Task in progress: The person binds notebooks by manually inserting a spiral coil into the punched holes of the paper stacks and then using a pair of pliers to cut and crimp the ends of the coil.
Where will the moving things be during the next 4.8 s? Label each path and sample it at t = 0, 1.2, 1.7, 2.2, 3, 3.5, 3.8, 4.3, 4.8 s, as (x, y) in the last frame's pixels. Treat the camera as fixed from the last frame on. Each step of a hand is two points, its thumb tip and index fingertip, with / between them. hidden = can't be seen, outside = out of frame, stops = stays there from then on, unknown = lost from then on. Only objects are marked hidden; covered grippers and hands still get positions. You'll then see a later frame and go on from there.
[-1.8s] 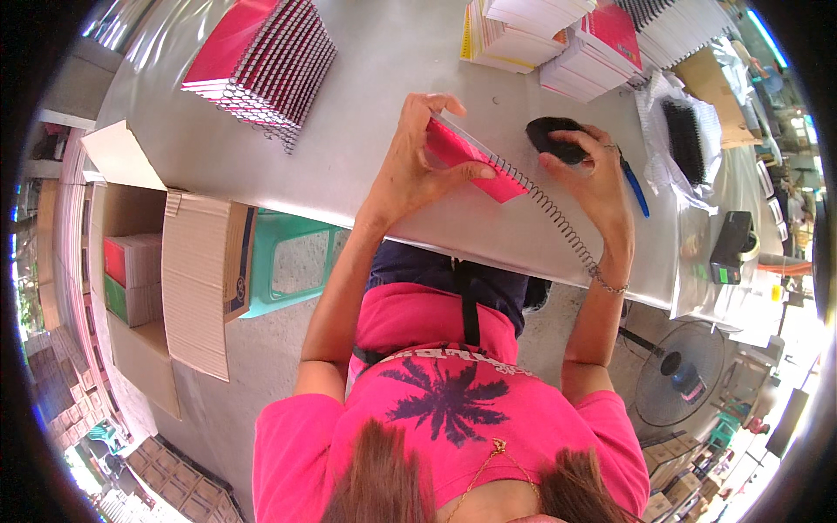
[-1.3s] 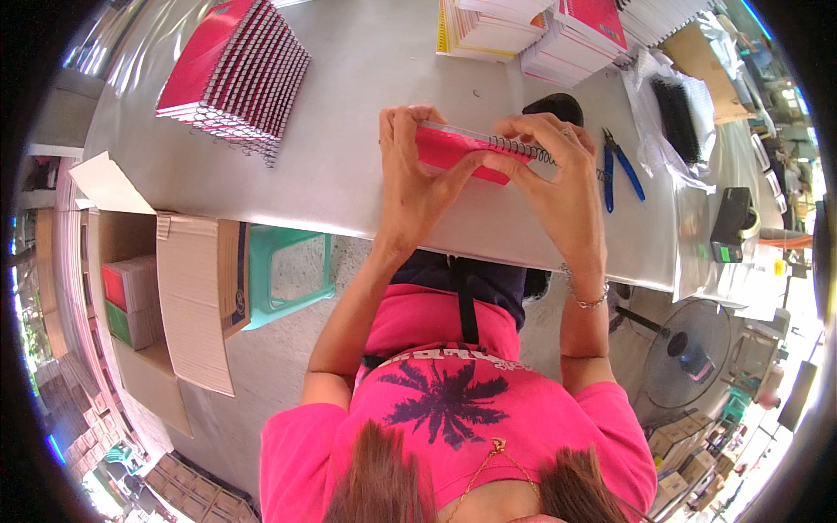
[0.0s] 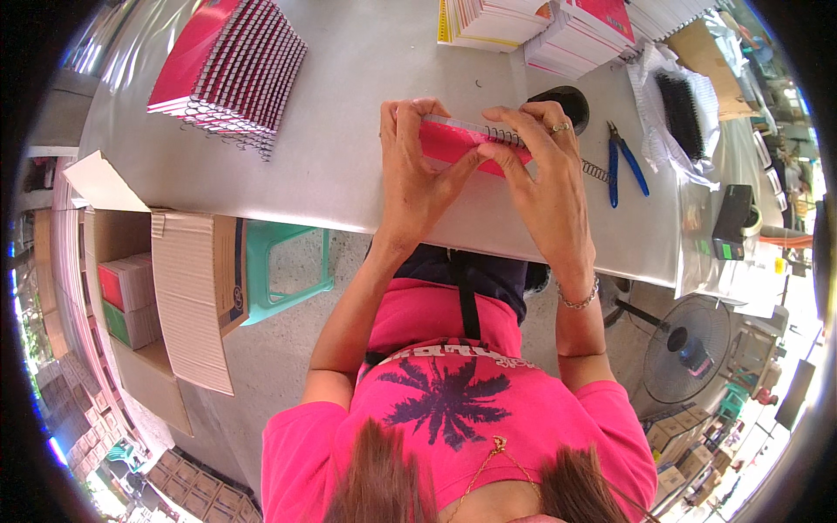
pink notebook: (471, 144) (460, 149) (459, 148) (458, 152) (458, 154) (475, 145) (477, 139) (477, 137) (481, 128)
black spiral coil: (544, 149) (541, 187) (533, 178) (510, 180) (496, 170) (495, 131) (498, 126) (491, 117) (484, 112)
black rubber pad: (560, 109) (555, 113) (517, 135) (503, 140) (481, 126) (526, 93) stops
blue-handled pliers: (621, 160) (621, 160) (621, 160) (621, 160) (621, 160) (621, 160) (626, 160) (550, 198) (449, 182)
left hand: (479, 152)/(440, 111) (472, 163)/(432, 107) (479, 169)/(420, 90) (470, 164)/(424, 85) (463, 170)/(435, 96) (468, 143)/(437, 109) (454, 132)/(441, 117) (444, 132)/(439, 115) (433, 138)/(437, 119)
right hand: (490, 148)/(496, 118) (537, 133)/(561, 98) (533, 159)/(507, 138) (516, 154)/(497, 138) (494, 160)/(471, 117) (553, 117)/(566, 90) (613, 158)/(633, 146) (509, 186)/(537, 141) (444, 189)/(456, 151)

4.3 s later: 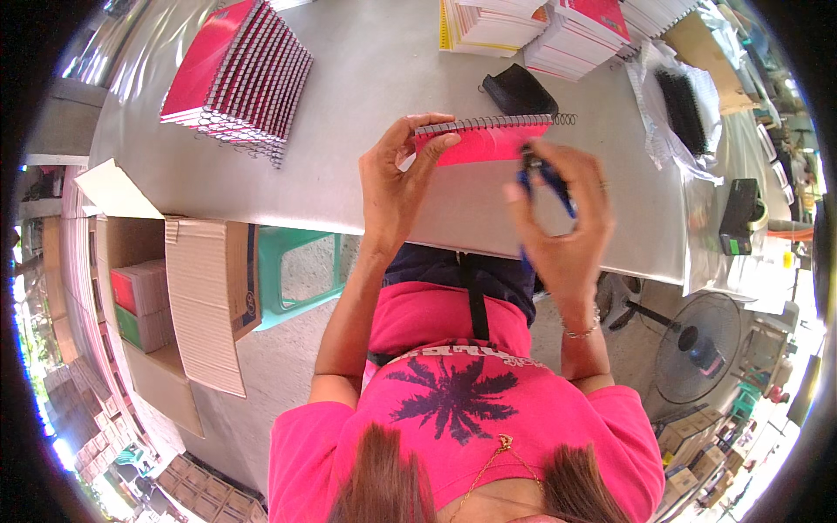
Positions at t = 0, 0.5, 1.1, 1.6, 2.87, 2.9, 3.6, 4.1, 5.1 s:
pink notebook: (481, 141) (484, 133) (485, 132) (282, 19) (207, 48) stops
black spiral coil: (494, 122) (486, 117) (479, 117) (207, 7) (186, 47) stops
blue-handled pliers: (543, 194) (451, 184) (473, 216) (621, 153) (635, 160) stops
pink notebook: (599, 13) (599, 13) (599, 13) (599, 13) outside (594, 1) (515, 112) (441, 143) (455, 139)
left hand: (448, 137)/(443, 121) (438, 144)/(442, 125) (428, 160)/(438, 128) (208, 44)/(200, 43) (157, 97)/(149, 102) (158, 96)/(151, 101) (460, 110)/(474, 89) (477, 165)/(454, 131) (502, 154)/(476, 128)
right hand: (512, 187)/(537, 143) (449, 193)/(460, 155) (474, 180)/(454, 178) (609, 145)/(618, 128) (607, 9)/(603, 15) (607, 11)/(603, 16) (658, 85)/(662, 78) (655, 96)/(660, 96) (549, 151)/(537, 135)

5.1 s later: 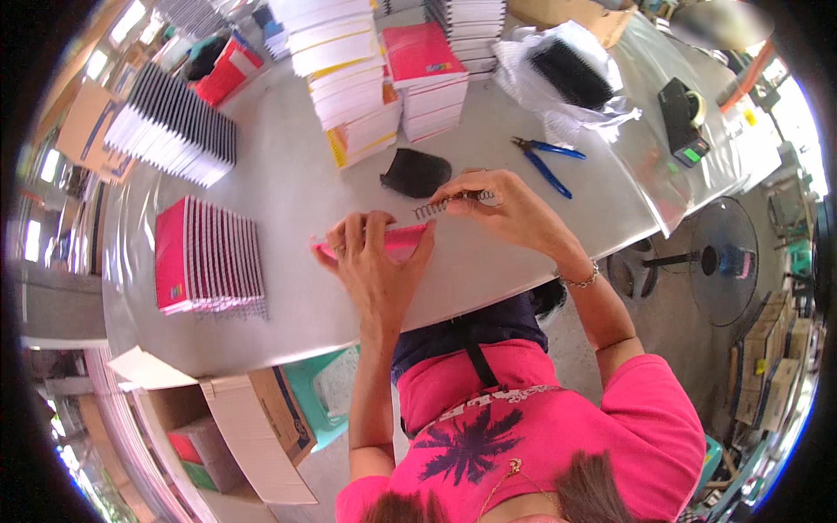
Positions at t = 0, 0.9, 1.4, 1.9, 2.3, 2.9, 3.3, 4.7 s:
black rubber pad: (416, 173) (416, 173) (416, 173) (416, 173) (416, 173) (415, 170) (454, 178) (445, 231)
black spiral coil: (454, 201) (466, 200) (464, 203) (464, 199) (462, 196) (461, 204) (473, 252) (477, 258)
left hand: (424, 231)/(391, 224) (424, 230)/(389, 224) (427, 229)/(390, 222) (412, 225)/(389, 219) (396, 225)/(365, 208) (380, 235)/(345, 228) (397, 254)/(343, 235) (415, 254)/(350, 224)
right hand: (455, 209)/(440, 200) (447, 222)/(438, 204) (451, 219)/(441, 203) (434, 210)/(434, 205) (425, 207)/(428, 199) (422, 181)/(416, 166) (480, 205)/(473, 181) (461, 244)/(441, 229)

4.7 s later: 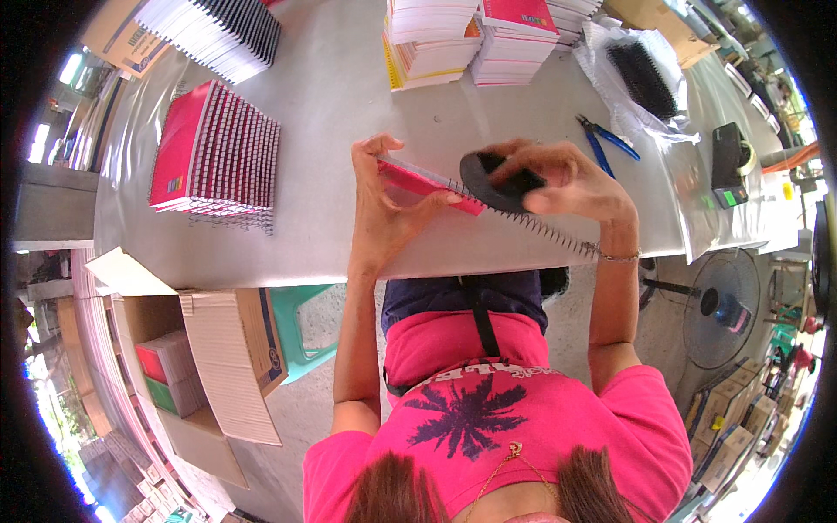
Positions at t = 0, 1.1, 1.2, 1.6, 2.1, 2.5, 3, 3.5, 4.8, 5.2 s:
black rubber pad: (502, 180) (477, 165) (476, 156) (478, 164) (498, 147) (461, 154) (452, 151) (442, 143) (445, 142) (440, 137)
black spiral coil: (524, 220) (505, 211) (511, 202) (512, 210) (512, 197) (501, 195) (481, 191) (476, 187) (472, 179) (468, 177)
left hand: (457, 197)/(395, 146) (457, 201)/(383, 126) (457, 198)/(385, 127) (457, 197)/(391, 129) (452, 186)/(387, 127) (447, 187)/(396, 141) (444, 190)/(396, 143) (432, 183)/(393, 136) (408, 174)/(403, 136) (411, 173)/(403, 130)
right hand: (522, 199)/(494, 178) (484, 176)/(476, 169) (475, 171)/(482, 156) (493, 174)/(480, 165) (524, 143)/(498, 162) (468, 157)/(470, 153) (458, 160)/(461, 154) (443, 167)/(459, 152) (442, 151)/(455, 141) (447, 125)/(448, 143)

